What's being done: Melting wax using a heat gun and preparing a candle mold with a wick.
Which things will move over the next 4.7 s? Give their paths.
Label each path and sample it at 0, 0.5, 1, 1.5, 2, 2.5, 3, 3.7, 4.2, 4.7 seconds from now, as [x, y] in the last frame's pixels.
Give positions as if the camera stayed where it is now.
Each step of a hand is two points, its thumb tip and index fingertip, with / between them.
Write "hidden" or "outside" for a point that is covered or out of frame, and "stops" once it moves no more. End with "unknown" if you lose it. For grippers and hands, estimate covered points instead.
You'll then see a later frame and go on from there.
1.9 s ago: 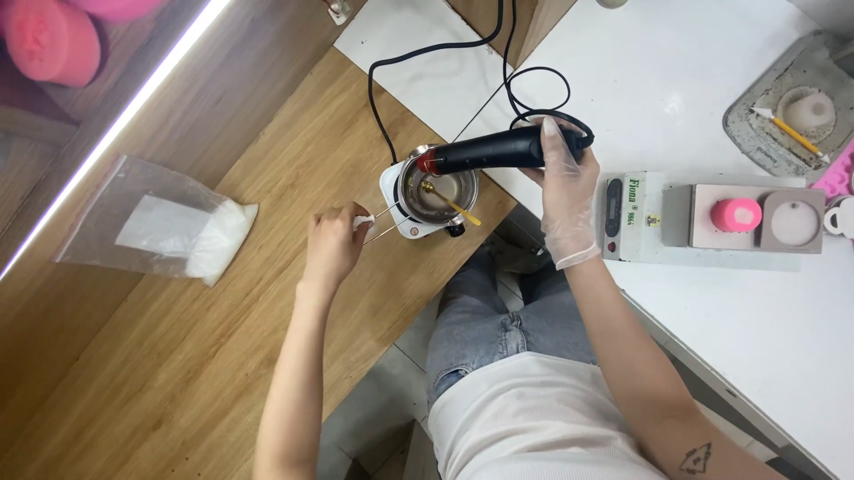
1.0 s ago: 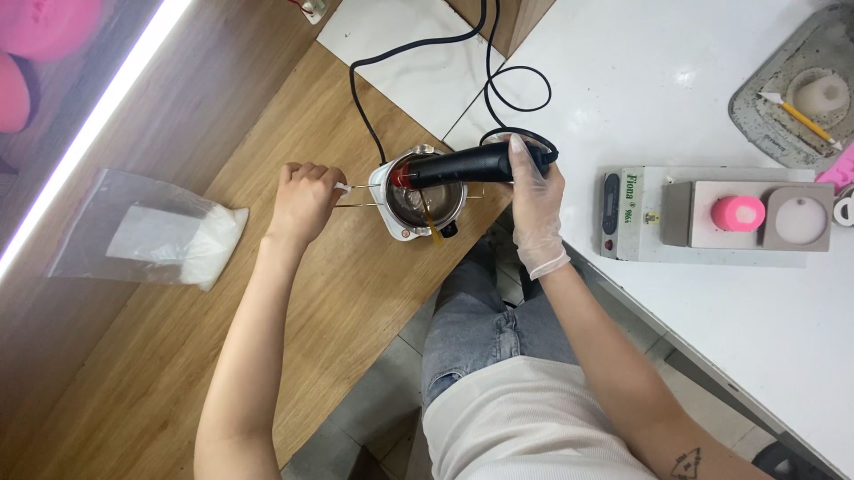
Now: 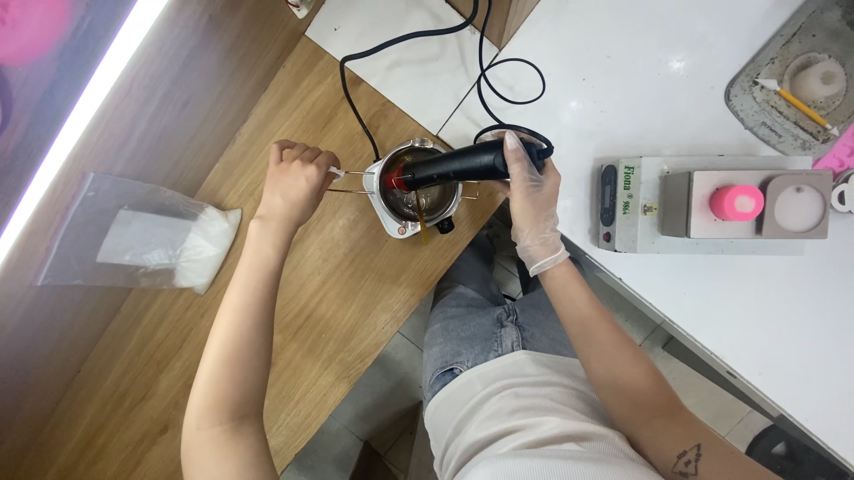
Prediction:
black heat gun with red nozzle: [470, 163] [464, 165] [465, 169] [466, 169] [490, 167] [491, 164] [490, 198] [471, 187] stops
white tissue: [336, 172] [335, 168] [335, 168] [333, 171] [352, 240] [417, 267] [421, 263] [474, 248] stops
left hand: [332, 175]/[331, 166] [334, 171]/[331, 162] [334, 170]/[331, 162] [332, 175]/[331, 166] [360, 242]/[353, 234] [419, 265]/[412, 261] [424, 263]/[417, 260] [471, 242]/[474, 243] stops
right hand: [510, 140]/[506, 139] [503, 141]/[497, 140] [500, 144]/[494, 146] [502, 146]/[497, 147] [558, 148]/[531, 151] [528, 159]/[536, 137] [490, 187]/[500, 165] [534, 168]/[517, 168] [529, 172]/[509, 171] [528, 171]/[508, 172]

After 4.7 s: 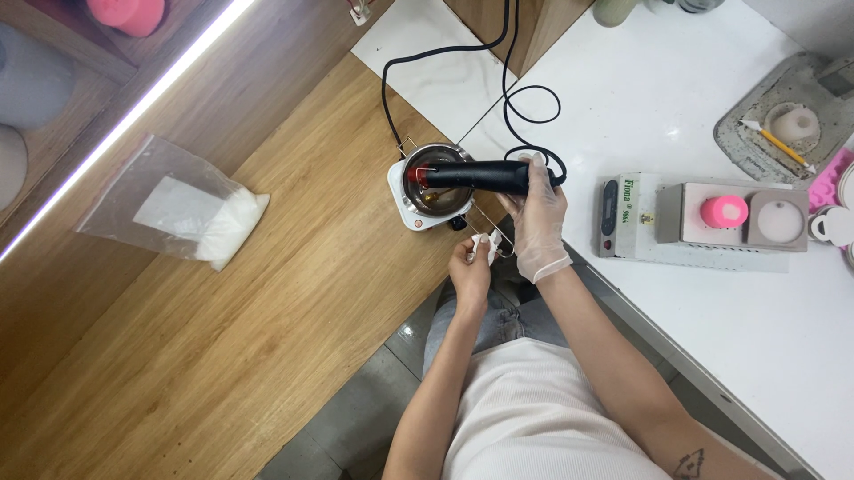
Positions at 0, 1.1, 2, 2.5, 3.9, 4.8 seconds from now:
white tissue: [486, 244] [487, 242] [487, 240] [487, 240] [502, 214] [500, 211]
left hand: [483, 238]/[483, 239] [485, 235]/[486, 238] [484, 235]/[486, 238] [485, 234]/[486, 237] [497, 208]/[499, 214] [497, 203]/[498, 211]

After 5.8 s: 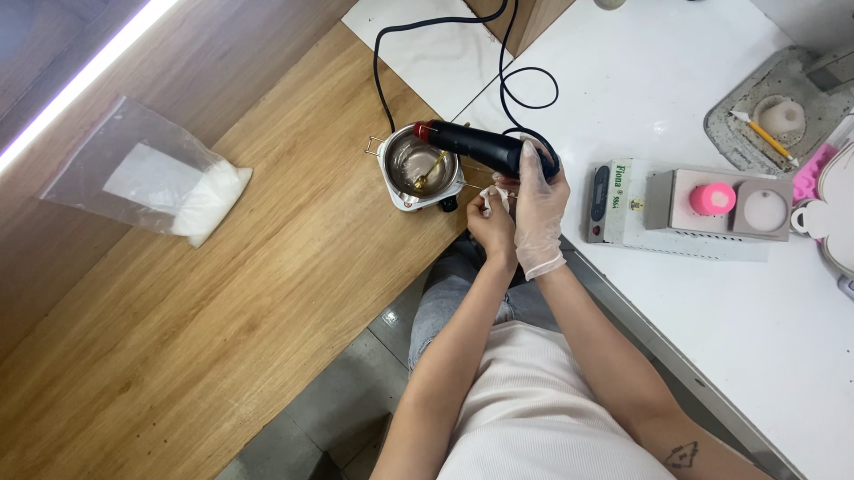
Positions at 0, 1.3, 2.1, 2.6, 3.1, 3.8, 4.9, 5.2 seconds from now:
black heat gun with red nozzle: [480, 145] [479, 147] [476, 147] [473, 148] [467, 148] [464, 147] [463, 134] [468, 135]
white tissue: [494, 196] [490, 198] [489, 197] [489, 198] [488, 199] [475, 222] [404, 238] [402, 238]
left hand: [491, 188]/[491, 196] [493, 189]/[493, 196] [495, 188]/[495, 195] [496, 189]/[494, 196] [509, 188]/[496, 196] [471, 218]/[469, 220] [402, 237]/[401, 230] [401, 236]/[399, 229]
right hand: [529, 146]/[521, 148] [502, 157]/[513, 139] [498, 158]/[509, 139] [497, 159]/[508, 141] [492, 161]/[502, 142] [490, 152]/[497, 131] [491, 125]/[491, 110] [500, 118]/[497, 107]

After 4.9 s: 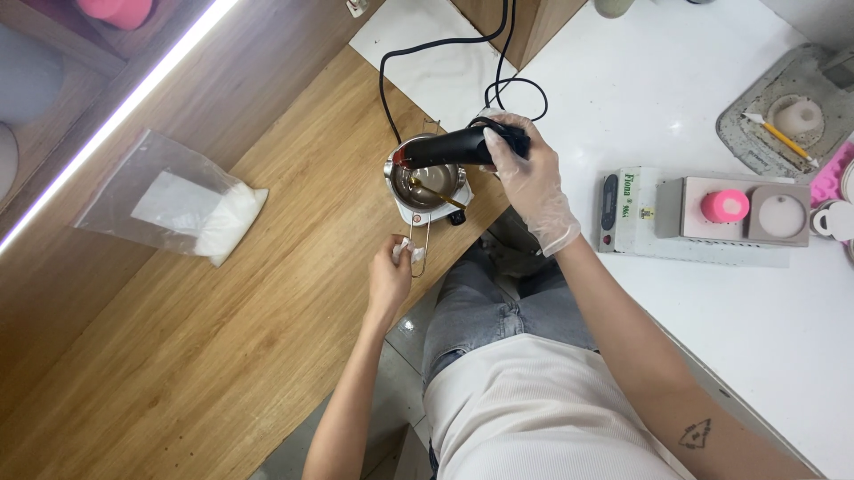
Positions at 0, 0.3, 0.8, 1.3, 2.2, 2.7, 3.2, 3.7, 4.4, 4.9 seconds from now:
black heat gun with red nozzle: [460, 147] [466, 148] [523, 126] [546, 127] [534, 128] [520, 115] stops
gold stirring spoon: [439, 195] [439, 195] [439, 195] [439, 195] [439, 195] [439, 195] [413, 161] [436, 148] [433, 169] [444, 143]
white tissue: [408, 249] [407, 249] [410, 249] [409, 249] [413, 257] [429, 256] stops
left hand: [406, 248]/[406, 241] [405, 247]/[403, 240] [409, 247]/[408, 242] [409, 245]/[407, 242] [414, 251]/[413, 249] [431, 249]/[428, 250] stops
right hand: [487, 138]/[487, 123] [495, 131]/[493, 120] [591, 137]/[570, 140] [610, 129]/[613, 135] [585, 146]/[557, 159] [485, 187]/[495, 176] [441, 158]/[439, 152] [472, 139]/[465, 142] [469, 162]/[459, 163] [482, 149]/[473, 146]

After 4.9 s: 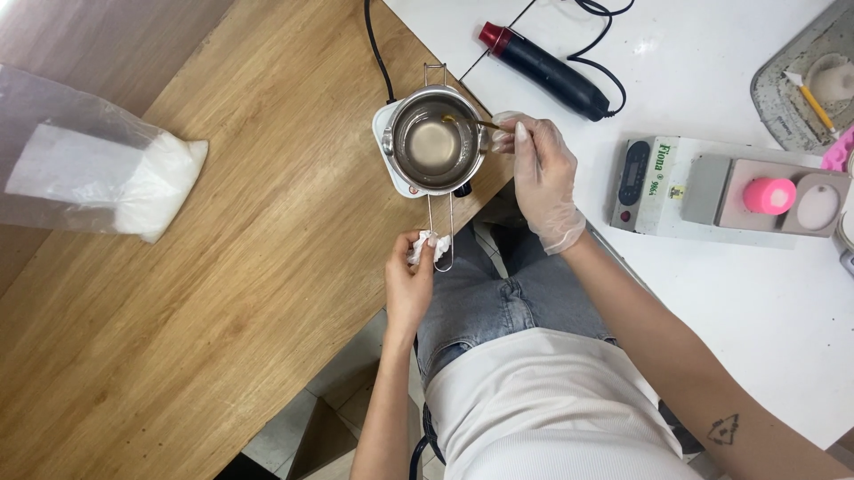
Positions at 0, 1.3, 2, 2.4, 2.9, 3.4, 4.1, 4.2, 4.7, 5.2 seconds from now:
gold stirring spoon: [475, 123] [479, 124] [455, 138] [474, 124] [460, 124] [465, 113] [459, 141] stops
white tissue: [430, 247] [431, 249] [431, 248] [429, 247] [419, 245] [387, 228] [351, 237] [337, 238] [466, 221] [536, 208]
left hand: [431, 240]/[427, 238] [432, 242]/[430, 242] [432, 240]/[430, 239] [431, 241]/[427, 237] [419, 240]/[417, 235] [384, 225]/[383, 219] [348, 232]/[349, 230] [332, 233]/[333, 226] [448, 229]/[457, 192] [548, 229]/[517, 189]
right hand: [519, 130]/[504, 123] [519, 127]/[505, 120] [497, 140]/[481, 133] [513, 129]/[498, 122] [492, 119]/[477, 119] [494, 98]/[477, 98] [503, 107]/[496, 97] [517, 106]/[517, 85] [508, 207]/[501, 186] [586, 203]/[580, 187]

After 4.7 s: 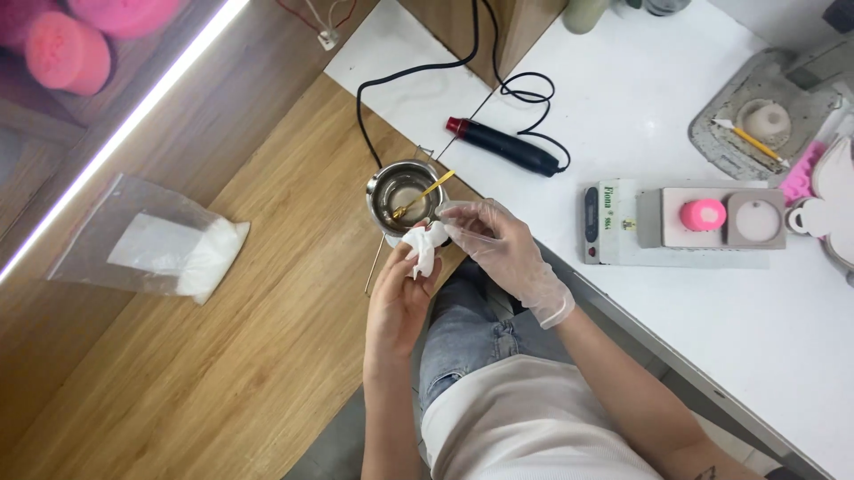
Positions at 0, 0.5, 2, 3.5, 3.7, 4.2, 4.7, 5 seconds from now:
white tissue: [424, 247] [474, 230] [579, 188] [547, 246] [541, 242] [533, 256] [531, 265] [528, 239]
left hand: [410, 254]/[420, 227] [485, 245]/[459, 218] [500, 179]/[495, 165] [502, 249]/[515, 241] [493, 238]/[507, 232] [466, 244]/[499, 250] [509, 273]/[499, 250] [503, 261]/[499, 243]
right hand: [452, 231]/[446, 217] [511, 221]/[508, 210] [686, 174]/[681, 173] [595, 238]/[574, 231] [590, 243]/[573, 230] [585, 258]/[558, 267] [568, 268]/[553, 254] [590, 207]/[569, 201]

